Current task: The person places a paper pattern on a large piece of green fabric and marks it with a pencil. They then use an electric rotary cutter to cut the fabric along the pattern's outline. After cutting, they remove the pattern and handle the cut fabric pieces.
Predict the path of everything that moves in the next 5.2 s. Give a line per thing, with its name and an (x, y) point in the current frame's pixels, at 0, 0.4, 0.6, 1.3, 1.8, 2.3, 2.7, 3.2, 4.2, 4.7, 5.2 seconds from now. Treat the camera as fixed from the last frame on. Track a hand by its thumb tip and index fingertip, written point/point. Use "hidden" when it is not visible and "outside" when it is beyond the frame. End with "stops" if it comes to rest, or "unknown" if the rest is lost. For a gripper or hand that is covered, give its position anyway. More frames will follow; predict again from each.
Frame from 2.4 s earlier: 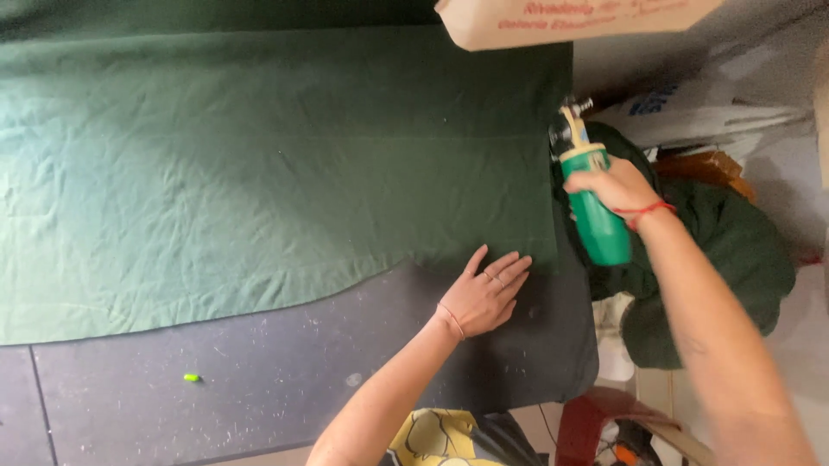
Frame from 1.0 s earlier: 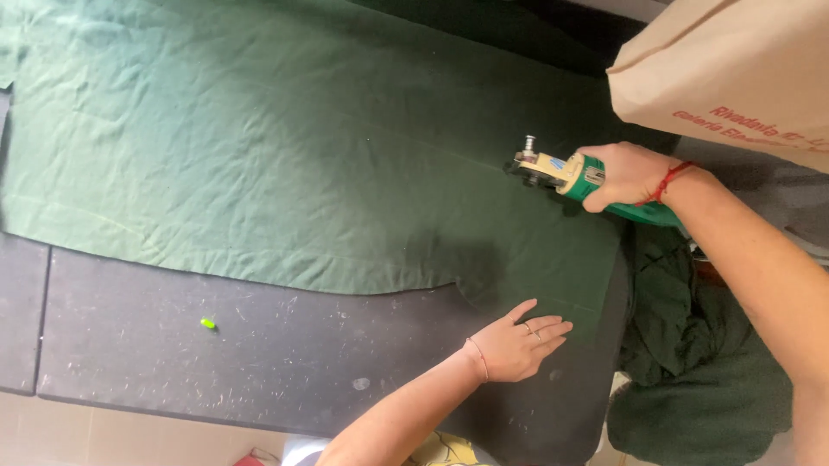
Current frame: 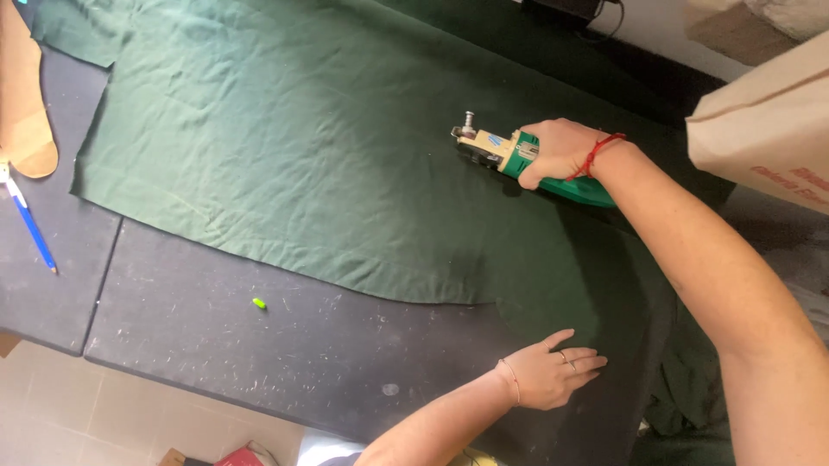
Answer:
green electric rotary cutter: (528, 159) (455, 126) (445, 118) (721, 426) (718, 396) (689, 380) (643, 352) (559, 318) (503, 386) (503, 314) (459, 288)
long green fabric scrap strip: hidden hidden hidden hidden hidden hidden hidden (556, 353) (372, 319) (375, 325) (366, 331)
left hand: (574, 392)/(595, 372) (570, 389)/(596, 373) (569, 385)/(594, 372) (572, 390)/(596, 375) (592, 402)/(618, 384) (593, 403)/(619, 385) (593, 398)/(623, 385) (597, 412)/(621, 406) (386, 339)/(390, 325) (406, 313)/(413, 309) (398, 320)/(408, 313)
right hand: (530, 187)/(519, 156) (460, 152)/(463, 134) (450, 149)/(457, 129) (724, 465)/(713, 425) (722, 433)/(709, 390) (692, 414)/(678, 372) (644, 386)/(632, 341) (563, 350)/(558, 307) (484, 404)/(499, 372) (494, 352)/(506, 306) (448, 322)/(457, 275)

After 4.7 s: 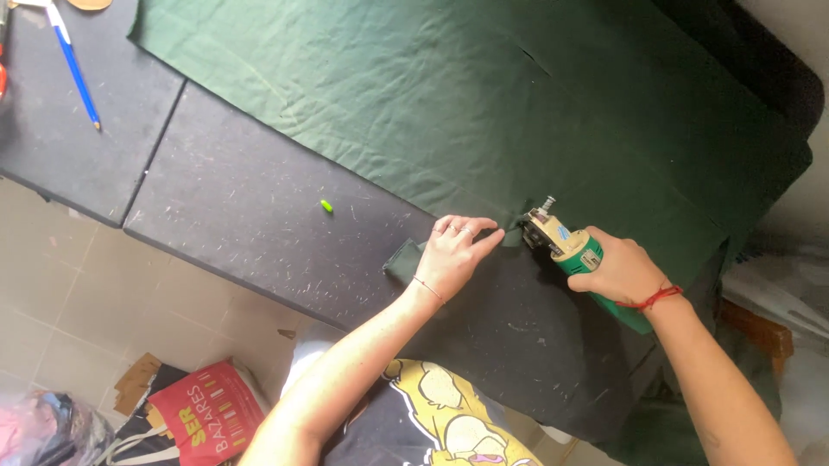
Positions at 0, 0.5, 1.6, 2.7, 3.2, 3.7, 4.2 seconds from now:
green electric rotary cutter: (579, 256) (547, 223) (379, 135) (320, 166) (288, 91) (210, 22) (130, 43)
long green fabric scrap strip: (453, 246) (451, 249) (439, 226) (388, 184) (370, 184) (297, 142) (294, 126)
left hand: (489, 238)/(498, 236) (485, 243)/(496, 238) (353, 236)/(366, 236) (243, 132)/(243, 114) (243, 128)/(244, 116) (103, 16)/outside (100, 7)/(76, 1)
right hand: (566, 289)/(579, 250) (533, 253)/(542, 211) (373, 173)/(386, 133) (288, 183)/(327, 155) (258, 122)/(295, 84) (185, 55)/(225, 24) (74, 50)/(157, 50)

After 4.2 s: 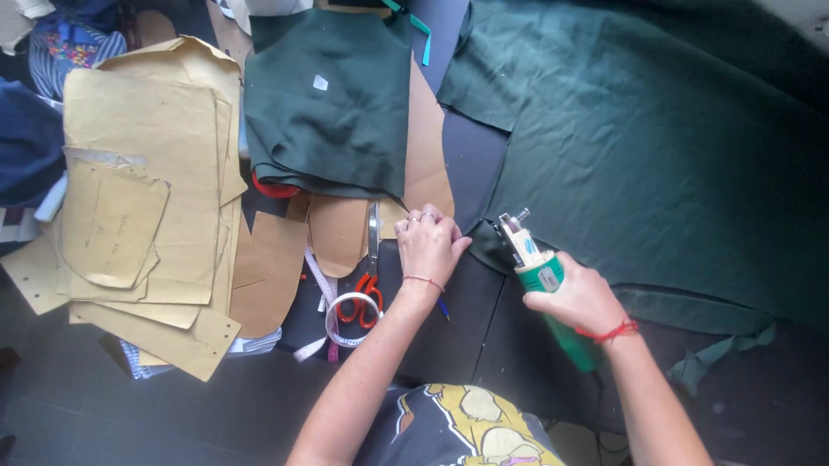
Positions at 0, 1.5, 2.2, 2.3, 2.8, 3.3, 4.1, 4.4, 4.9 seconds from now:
green electric rotary cutter: (544, 281) (528, 164) (637, 330) (706, 353) outside outside (812, 180) (791, 163) (727, 131)
cut green fabric panel: (706, 239) (706, 239) (706, 239) (706, 239) (705, 236) (695, 236) (715, 236) (700, 227) (668, 222)
long green fabric scrap strip: (654, 308) (651, 294) (633, 291) (608, 286) stops
left hand: (467, 243)/(454, 244) (447, 248)/(436, 248) (478, 238)/(494, 226) (547, 262)/(563, 260) (776, 335)/(768, 306) (747, 319)/(742, 322) (704, 237)/(706, 239) (649, 190)/(671, 178) (642, 198)/(658, 178)
right hand: (520, 301)/(543, 274) (501, 136)/(532, 156) (613, 334)/(621, 315) (680, 359)/(685, 330) outside outside (819, 205)/(794, 176) (801, 188)/(776, 161) (724, 161)/(713, 120)

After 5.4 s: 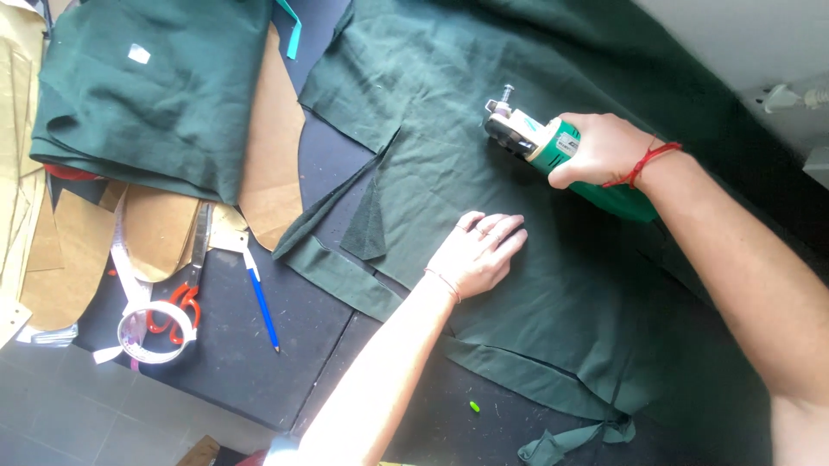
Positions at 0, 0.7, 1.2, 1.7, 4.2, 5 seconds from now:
green electric rotary cutter: (560, 151) (540, 132) (495, 127) (461, 126) hidden hidden
cut green fabric panel: (518, 278) (501, 267) (497, 263) (487, 266) (391, 257) (455, 257)
folded green fabric with white label: (149, 91) (149, 91) (149, 91) (149, 91) (149, 91) (185, 84)
left hand: (511, 251)/(527, 233) (509, 251)/(517, 222) (506, 245)/(520, 221) (442, 217)/(442, 189) (144, 114)/(157, 137) (68, 68)/(21, 60)
right hand: (547, 187)/(557, 138) (549, 166)/(535, 124) (493, 165)/(490, 118) (459, 165)/(472, 116) (564, 303)/(578, 314) (486, 302)/(534, 326)

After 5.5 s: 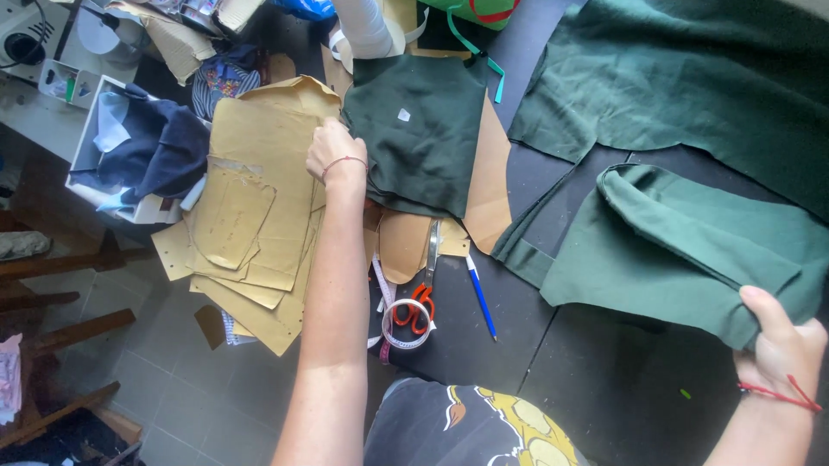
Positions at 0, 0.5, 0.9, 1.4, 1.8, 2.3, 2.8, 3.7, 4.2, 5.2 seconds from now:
green electric rotary cutter: hidden hidden hidden hidden hidden outside outside (628, 216) (622, 374) outside
cut green fabric panel: (686, 252) (574, 148) (485, 65) (374, 112) (374, 112) (374, 112) (374, 112) (374, 112) (374, 112) hidden
long green fabric scrap strip: (528, 259) (528, 259) (528, 259) (528, 259) (645, 333) (640, 331) (655, 332) (615, 319) (588, 348) (549, 418)
folded green fabric with white label: (412, 133) (537, 134) (518, 190) (436, 140) stops
left hand: (351, 143)/(338, 134) (599, 157)/(584, 155) (596, 170)/(576, 168) (413, 148)/(403, 118) (542, 240)/(528, 225) (558, 265)/(551, 244) (557, 275)/(553, 251) (538, 290)/(535, 268) (523, 314)/(519, 292) (547, 397)/(552, 375)

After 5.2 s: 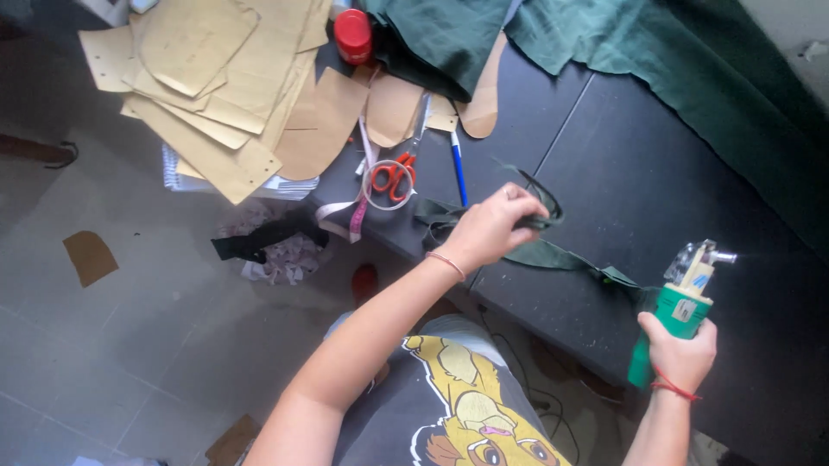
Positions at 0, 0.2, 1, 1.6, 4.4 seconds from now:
green electric rotary cutter: (676, 311) (671, 350) (649, 375) stops
long green fabric scrap strip: (538, 249) (547, 250) (509, 252) (219, 253) hidden
small lime green chalk: (606, 278) (606, 278) hidden hidden (591, 254)
left hand: (535, 233)/(542, 212) (522, 248)/(533, 236) (469, 269)/(474, 262) (232, 257)/(219, 242) outside
right hand: (643, 313)/(681, 316) (645, 340)/(693, 355) (577, 282)/(597, 276) (558, 280)/(564, 269) (621, 239)/(627, 238)

